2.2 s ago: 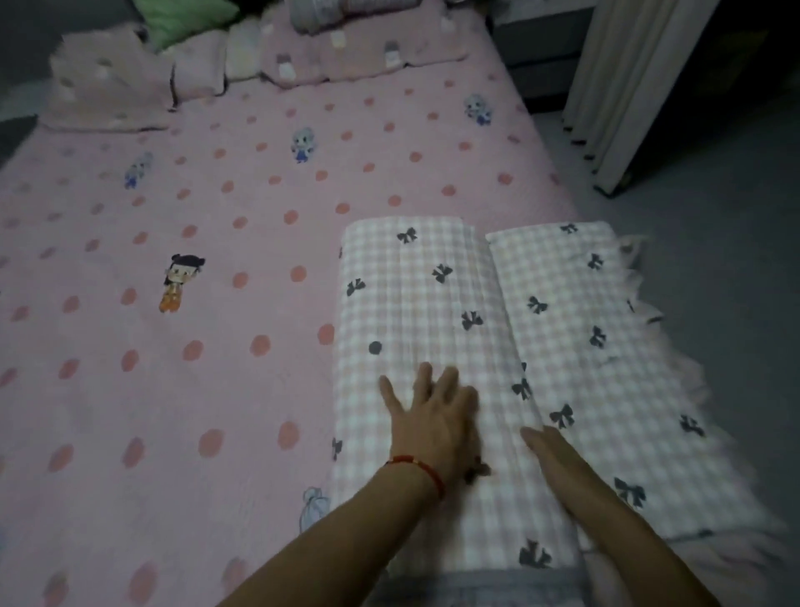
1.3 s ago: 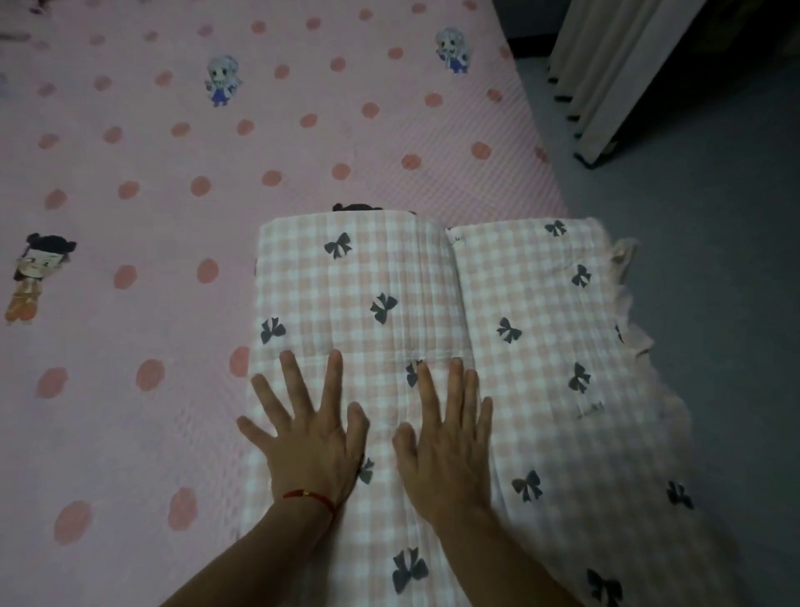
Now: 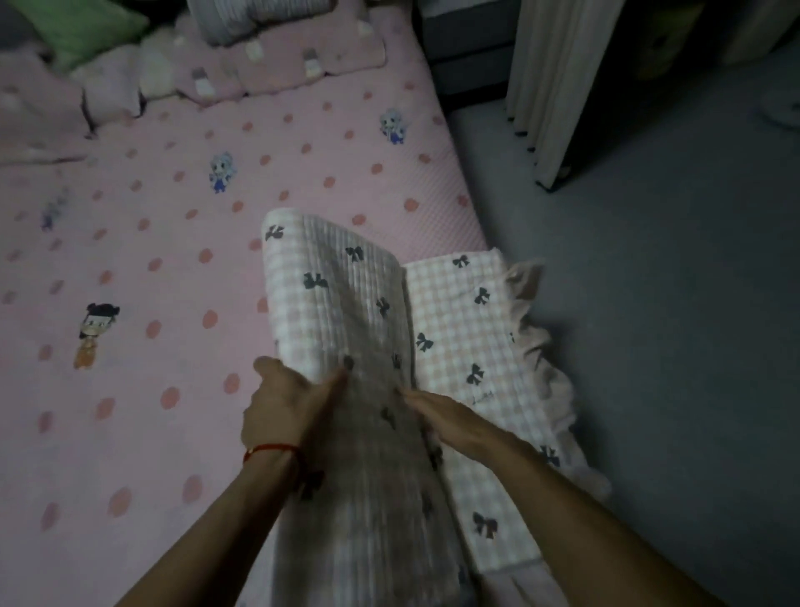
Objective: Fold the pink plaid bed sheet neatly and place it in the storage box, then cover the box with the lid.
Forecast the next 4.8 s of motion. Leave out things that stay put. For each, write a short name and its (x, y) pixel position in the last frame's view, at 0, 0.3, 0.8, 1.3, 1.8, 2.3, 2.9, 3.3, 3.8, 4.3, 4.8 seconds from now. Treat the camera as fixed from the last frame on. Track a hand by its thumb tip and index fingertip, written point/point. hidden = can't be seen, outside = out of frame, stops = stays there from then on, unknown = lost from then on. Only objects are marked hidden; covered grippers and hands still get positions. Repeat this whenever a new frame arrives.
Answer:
pink plaid bed sheet: (394, 413) (527, 391) (526, 398) (277, 406) (270, 396) (274, 388) (278, 382) (203, 402) (73, 476) (107, 469) (147, 458)
left hand: (348, 361)/(286, 369) (500, 361)/(486, 348) (488, 400)/(470, 392) (241, 343)/(221, 309) (293, 414)/(276, 370) (297, 407)/(279, 366) (296, 410)/(276, 367) (214, 451)/(182, 411) outside (47, 440)/(33, 463) (93, 442)/(88, 468)
right hand: (398, 393)/(396, 390) (577, 353)/(564, 356) (588, 386)/(599, 373) (341, 459)/(344, 464) (320, 338)/(363, 297) (330, 336)/(359, 290) (357, 323)/(363, 320) (180, 351)/(242, 301) (11, 536)/(34, 493) (108, 390)/(163, 359) (160, 384)/(217, 373)

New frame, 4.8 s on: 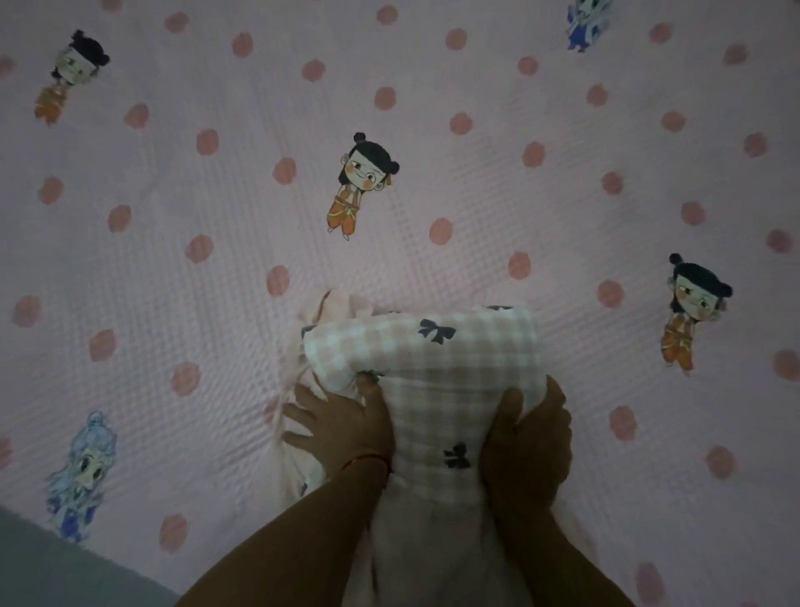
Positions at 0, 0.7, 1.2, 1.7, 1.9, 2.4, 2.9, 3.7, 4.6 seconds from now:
pink plaid bed sheet: (435, 451) (433, 433) (435, 455) (445, 454) (450, 458) outside outside outside outside
left hand: (359, 374)/(311, 373) (364, 359)/(320, 368) (359, 382)/(319, 377) (377, 386)/(331, 376) (380, 392)/(337, 401) outside unknown
right hand: (513, 383)/(545, 380) (495, 288)/(526, 303) (502, 422)/(562, 399) (519, 420)/(562, 400) (544, 420)/(553, 405) outside unknown

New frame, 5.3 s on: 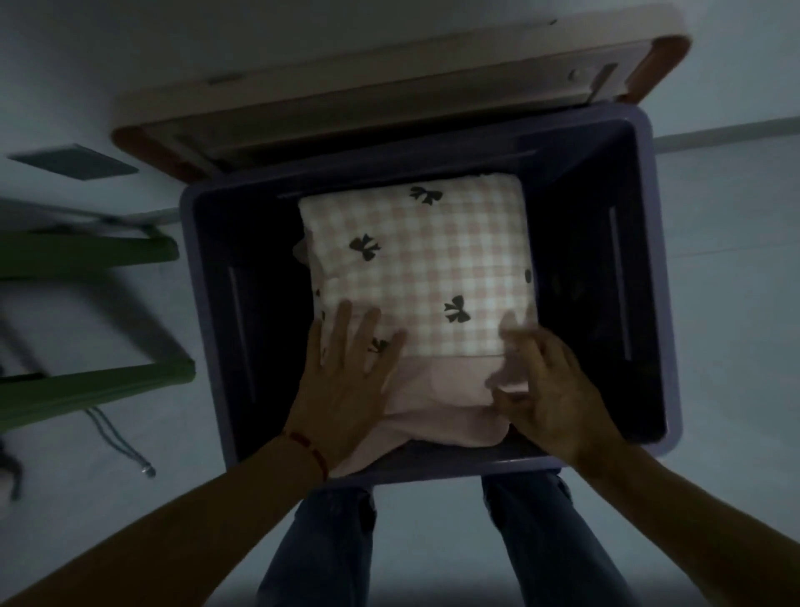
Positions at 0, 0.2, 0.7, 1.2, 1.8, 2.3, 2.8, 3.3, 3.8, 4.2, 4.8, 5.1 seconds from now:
pink storage box lid: (398, 98) (398, 98) (398, 98) (407, 97) (409, 97) (399, 80) (433, 267) (428, 319) (409, 324) (406, 327) (403, 322) (413, 317)
left hand: (386, 390)/(391, 326) (353, 399)/(380, 335) (380, 364)/(371, 298) (196, 90)/(97, 100) (114, 112)/(124, 136) outside (1, 449)/outside (262, 484)/(199, 460) (524, 381)/(555, 261) (521, 377)/(543, 254) (530, 383)/(552, 253) (514, 372)/(532, 277)
right hand: (493, 400)/(503, 329) (513, 406)/(520, 385) (536, 350)/(531, 333) (617, 49)/(662, 37) (679, 1)/(679, 31) outside outside (670, 460)/(702, 427) (660, 396)/(683, 327) (654, 297)/(669, 290) (651, 306)/(662, 316) (655, 318)/(693, 288)

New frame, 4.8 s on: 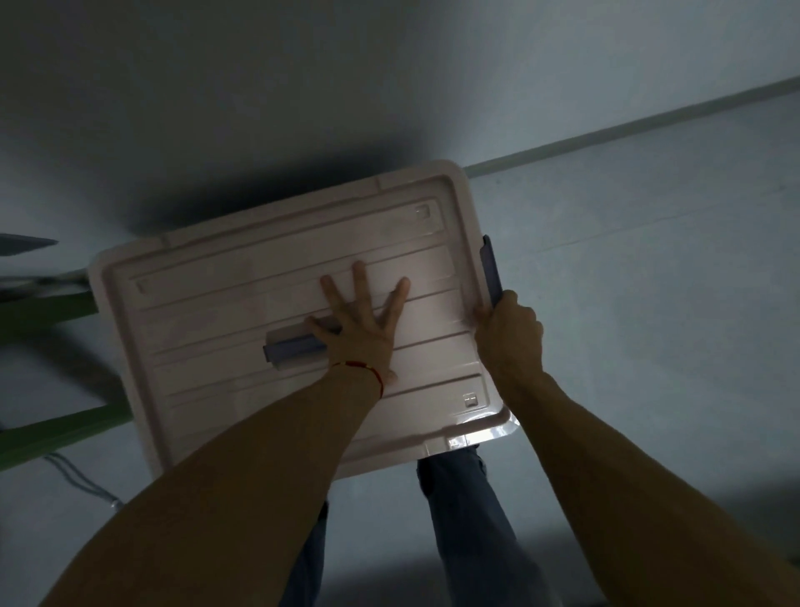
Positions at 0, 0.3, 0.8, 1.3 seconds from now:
pink storage box lid: (308, 340) (310, 338) (325, 339) (302, 344)
left hand: (405, 376)/(397, 274) (386, 370)/(385, 294) (141, 392)/(103, 381) (141, 386)/(149, 384)
right hand: (482, 304)/(495, 310) (485, 313)/(511, 286) (219, 407)/(178, 371) (241, 406)/(185, 371)

